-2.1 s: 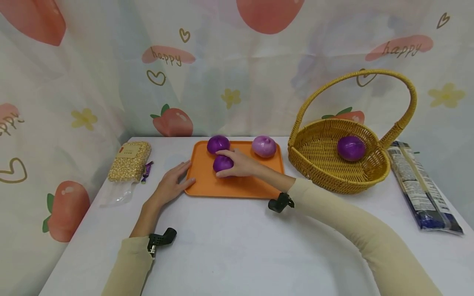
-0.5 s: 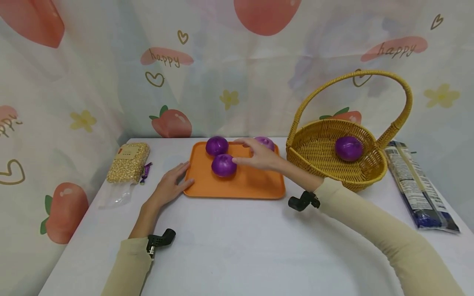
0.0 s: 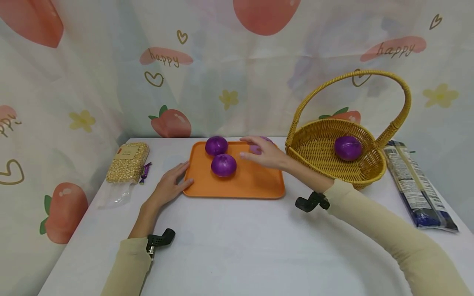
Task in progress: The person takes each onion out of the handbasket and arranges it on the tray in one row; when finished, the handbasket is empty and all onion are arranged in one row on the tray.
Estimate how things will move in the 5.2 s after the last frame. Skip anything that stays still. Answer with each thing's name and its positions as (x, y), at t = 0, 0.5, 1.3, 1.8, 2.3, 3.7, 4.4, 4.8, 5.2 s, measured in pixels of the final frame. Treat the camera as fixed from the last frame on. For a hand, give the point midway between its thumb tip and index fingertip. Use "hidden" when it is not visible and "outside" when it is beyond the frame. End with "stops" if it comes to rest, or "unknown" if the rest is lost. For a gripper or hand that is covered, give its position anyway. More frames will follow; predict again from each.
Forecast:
right hand: (249, 147) (255, 148) (284, 155) (304, 154) (326, 148) (354, 142) (351, 143) stops

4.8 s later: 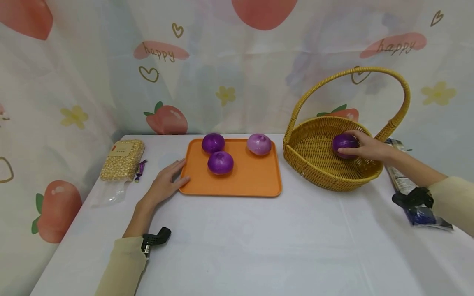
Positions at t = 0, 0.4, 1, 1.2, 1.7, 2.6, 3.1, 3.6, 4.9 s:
purple onion: (346, 146) (345, 146) (340, 148) (339, 148) (339, 148) (338, 149) (338, 148) (337, 148) (339, 135)
right hand: (350, 140) (348, 141) (341, 143) (340, 143) (339, 144) (338, 144) (338, 144) (338, 144) (336, 131)

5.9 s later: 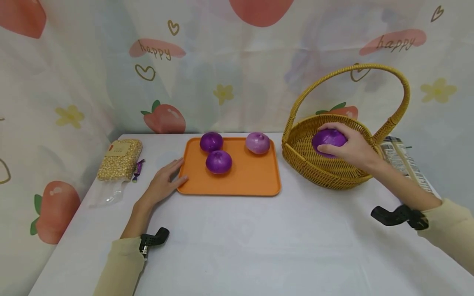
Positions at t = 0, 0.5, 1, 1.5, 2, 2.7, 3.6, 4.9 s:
purple onion: (330, 142) (314, 150) (296, 154) (278, 158) (266, 162) (263, 166) stops
right hand: (327, 138) (311, 146) (294, 150) (276, 154) (265, 159) (262, 164) stops

